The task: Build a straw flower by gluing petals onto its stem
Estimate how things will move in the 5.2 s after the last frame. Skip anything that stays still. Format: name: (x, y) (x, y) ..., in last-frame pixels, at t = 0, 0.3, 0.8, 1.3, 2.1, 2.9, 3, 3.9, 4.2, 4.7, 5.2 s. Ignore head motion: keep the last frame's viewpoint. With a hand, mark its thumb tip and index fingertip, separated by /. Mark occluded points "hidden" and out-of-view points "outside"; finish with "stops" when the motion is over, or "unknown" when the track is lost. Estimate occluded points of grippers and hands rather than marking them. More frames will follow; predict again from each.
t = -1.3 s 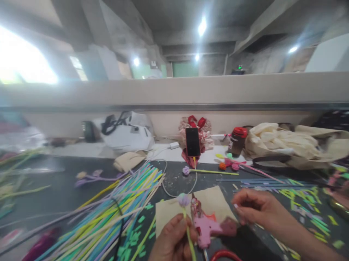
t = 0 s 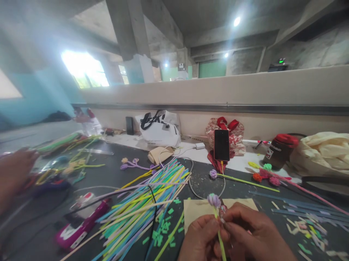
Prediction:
purple flower with green stem: (218, 223) (217, 222) (216, 223) (216, 223) (219, 227) (222, 234) (222, 234) (223, 234) (220, 232) (218, 228) (217, 230)
small lilac petal piece: (222, 220) (221, 221) (221, 223) (222, 226) (229, 212) (224, 211) (224, 211) (224, 213) (222, 210) hidden hidden
left hand: (219, 220)/(223, 232) (218, 218)/(220, 226) (218, 219)/(220, 235) (219, 221)/(220, 234) (220, 225)/(225, 238) (223, 232)/(227, 242) (223, 232)/(227, 242) (222, 232)/(228, 243) (220, 229)/(224, 239) (220, 226)/(220, 240) (220, 226)/(220, 237)
right hand: (224, 224)/(223, 231) (226, 225)/(222, 231) (221, 224)/(223, 233) (225, 228)/(226, 231) (234, 209)/(235, 219) (228, 215)/(233, 226) (228, 213)/(233, 225) (226, 209)/(229, 221) (226, 210)/(225, 218) (236, 201)/(228, 205) (227, 207)/(224, 217)

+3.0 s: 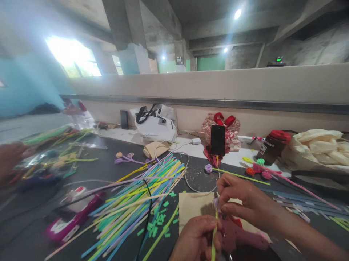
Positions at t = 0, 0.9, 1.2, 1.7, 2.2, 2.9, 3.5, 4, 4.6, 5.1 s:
purple flower with green stem: (215, 225) (216, 225) (214, 223) (212, 219) (210, 221) (217, 222) (228, 241) (226, 237) stops
left hand: (216, 223)/(220, 232) (216, 223)/(220, 233) (214, 221)/(217, 229) (214, 218)/(213, 231) (214, 217)/(213, 228) (220, 231)/(212, 250) outside unknown
right hand: (221, 205)/(226, 216) (220, 202)/(223, 213) (220, 202)/(219, 210) (230, 194)/(222, 198) (221, 199)/(218, 209) (236, 224)/(217, 191) outside/(224, 243) (229, 254)/(223, 235) outside/(217, 226) (230, 252)/(223, 231)

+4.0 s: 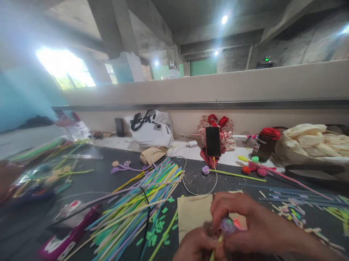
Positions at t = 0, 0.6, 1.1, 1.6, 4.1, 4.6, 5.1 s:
purple flower with green stem: (221, 238) (221, 236) (220, 237) (217, 229) hidden hidden hidden
right hand: (225, 255)/(218, 236) outside/(212, 228) (226, 253)/(218, 232) (231, 259)/(206, 211) (298, 200)/(299, 203) (272, 188)/(272, 185) (268, 196)/(272, 202)

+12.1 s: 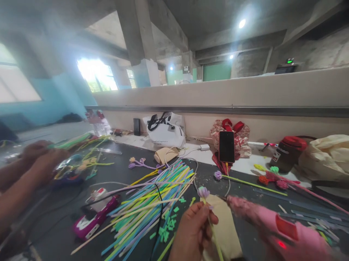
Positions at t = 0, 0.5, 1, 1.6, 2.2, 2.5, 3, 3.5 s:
purple flower with green stem: (208, 213) (204, 214) (210, 215) (217, 221) (226, 233) (229, 237) (230, 240) (231, 241)
pink hot glue gun: hidden (239, 223) (232, 235) (235, 234) (239, 233) stops
small lilac petal piece: (210, 207) (205, 204) (214, 213) (224, 222) (236, 220) (232, 216) (231, 218) (230, 219)
left hand: (209, 204)/(209, 214) (205, 202)/(206, 212) (212, 209)/(215, 225) (221, 219)/(220, 226) (228, 226)/(234, 243) (231, 231)/(239, 250) stops

